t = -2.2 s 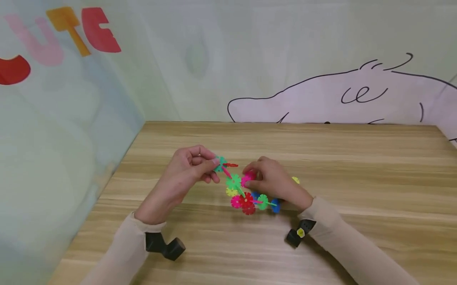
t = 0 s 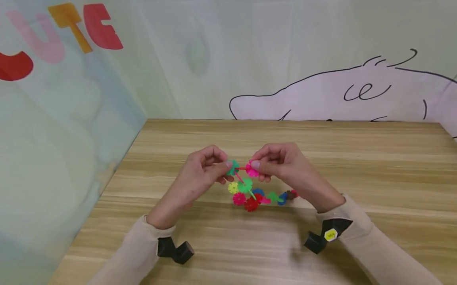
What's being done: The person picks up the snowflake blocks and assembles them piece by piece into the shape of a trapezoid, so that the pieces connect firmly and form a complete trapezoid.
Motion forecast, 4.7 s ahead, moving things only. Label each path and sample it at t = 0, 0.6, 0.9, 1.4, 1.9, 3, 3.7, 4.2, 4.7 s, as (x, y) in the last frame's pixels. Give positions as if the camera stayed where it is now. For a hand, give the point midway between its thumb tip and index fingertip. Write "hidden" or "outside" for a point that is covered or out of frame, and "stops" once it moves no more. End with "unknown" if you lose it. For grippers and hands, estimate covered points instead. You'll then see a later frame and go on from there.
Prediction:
multicolored snowflake block chain: (255, 201) (259, 209) (256, 207) (253, 204) (253, 204) (251, 201) (252, 202) (261, 200) (250, 211)
pink snowflake block: (252, 169) (250, 173) (248, 170) (244, 166) (244, 167) (242, 163) (245, 165) (248, 164) (240, 175)

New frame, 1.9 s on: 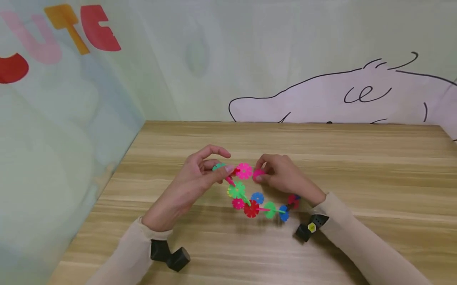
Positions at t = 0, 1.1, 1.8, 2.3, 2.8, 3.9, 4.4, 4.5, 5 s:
multicolored snowflake block chain: (252, 208) (251, 206) (252, 206) (261, 204) (250, 216) (254, 226) stops
pink snowflake block: (243, 171) (241, 167) (244, 169) (247, 168) (240, 179) (234, 186) stops
pink snowflake block: (258, 176) (258, 166) (256, 168) (260, 164) (250, 174) (246, 178) stops
blue snowflake block: (258, 199) (258, 199) (258, 199) (258, 199) (258, 199) (258, 198) (259, 193) (259, 189) (260, 173)
left hand: (223, 162) (220, 159) (224, 161) (230, 166) (230, 166) (229, 172) stops
right hand: (247, 175) (249, 167) (248, 170) (250, 167) (241, 175) (247, 188) (250, 191) (251, 186) (252, 171)

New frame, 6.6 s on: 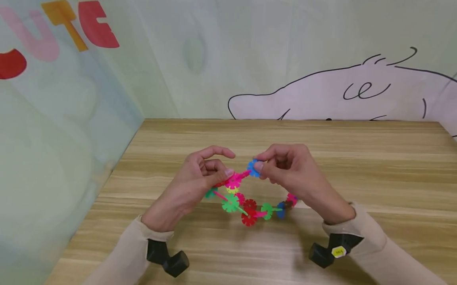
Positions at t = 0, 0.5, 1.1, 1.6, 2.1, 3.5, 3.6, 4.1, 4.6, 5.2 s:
multicolored snowflake block chain: (249, 217) (248, 215) (248, 210) (247, 220) (253, 226) (224, 243) (224, 243) (225, 243) stops
pink snowflake block: (233, 181) (232, 181) (232, 179) (230, 184) (228, 195) (201, 209) (201, 209) (202, 209) (203, 209) (205, 211)
pink snowflake block: (244, 174) (244, 175) (243, 174) (240, 176) hidden (214, 197) (213, 197) (215, 197) (216, 195) (218, 200)
blue snowflake block: (255, 168) (254, 170) (252, 168) (250, 171) (248, 175) (221, 190) (222, 189) (222, 189) (223, 189) (227, 191)
red snowflake block: (250, 205) (250, 205) (250, 205) (250, 205) (250, 205) (249, 205) (250, 205) (251, 204) (246, 177) (240, 183)
left hand: (226, 165) (224, 164) (221, 165) (228, 161) (236, 166) (208, 180) (208, 180) (209, 180) (211, 180) (215, 188)
right hand: (246, 166) (245, 167) (244, 166) (243, 165) (239, 170) (240, 204) (240, 204) (242, 204) (236, 180) (229, 184)

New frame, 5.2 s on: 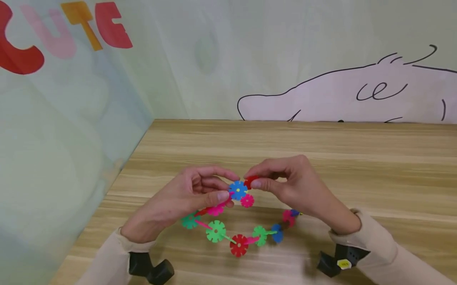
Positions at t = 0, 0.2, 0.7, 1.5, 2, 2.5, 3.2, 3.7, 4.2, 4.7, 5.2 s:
multicolored snowflake block chain: (239, 245) (238, 248) (240, 246) (240, 247) (248, 238) (256, 255) (239, 260) (240, 262) (238, 258) (238, 260) (236, 265)
pink snowflake block: (216, 210) (216, 211) (217, 213) (217, 213) (220, 209) (227, 223) (210, 230) (210, 235) stops
pink snowflake block: (228, 199) (229, 200) (229, 203) (230, 202) (231, 198) (231, 214) hidden hidden hidden hidden hidden
blue snowflake block: (238, 190) (239, 191) (239, 194) (240, 196) (240, 189) (237, 208) (227, 211) (225, 216) stops
red snowflake block: (251, 182) (250, 184) (249, 187) (250, 191) (250, 180) (242, 193) (235, 201) (231, 205) (228, 204) (231, 206) (233, 207)
left hand: (226, 187) (227, 187) (228, 191) (228, 191) (229, 182) (235, 189) (230, 198) (226, 203) (222, 204) (226, 206) (226, 207)
right hand: (240, 183) (239, 184) (239, 187) (237, 189) (242, 180) (236, 186) (248, 190) (277, 203) (279, 214) (275, 220) (267, 230)

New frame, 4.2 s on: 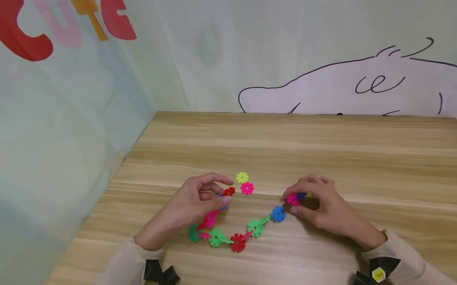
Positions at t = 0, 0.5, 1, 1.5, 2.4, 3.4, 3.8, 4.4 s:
multicolored snowflake block chain: (238, 242) (238, 244) (236, 248) (240, 250) (240, 251) (240, 251) (240, 241) (232, 235)
blue snowflake block: (223, 203) (225, 203) (226, 204) (229, 205) (230, 208) (239, 218) (238, 212) (236, 204)
red snowflake block: (228, 192) (232, 194) (233, 194) (235, 196) (238, 199) (246, 205) (248, 208) (245, 208)
left hand: (223, 191) (226, 193) (227, 194) (230, 196) (232, 197) (248, 221) (249, 236) (242, 233)
right hand: (278, 202) (274, 208) (266, 216) (247, 230) (254, 212) (267, 210) (268, 213) (271, 223)

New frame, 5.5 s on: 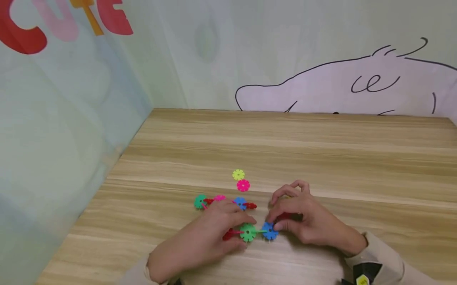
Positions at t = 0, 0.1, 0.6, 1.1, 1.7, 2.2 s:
multicolored snowflake block chain: (228, 234) (226, 230) (226, 234) (230, 249) (236, 241) (235, 241)
pink snowflake block: (220, 199) (221, 200) (223, 204) (216, 210) (213, 215) hidden
blue snowflake block: (240, 204) (241, 202) (240, 207) (231, 207) (229, 199) (227, 198)
red snowflake block: (251, 206) (251, 206) (251, 208) (242, 203) (238, 192) (239, 196)
pink snowflake block: (243, 185) (243, 185) (243, 185) (242, 186) (253, 186) (248, 191)
left hand: (242, 231) (240, 222) (234, 205) (228, 210) (228, 193) (230, 199)
right hand: (262, 225) (263, 218) (261, 178) (235, 184) (244, 181) (240, 187)

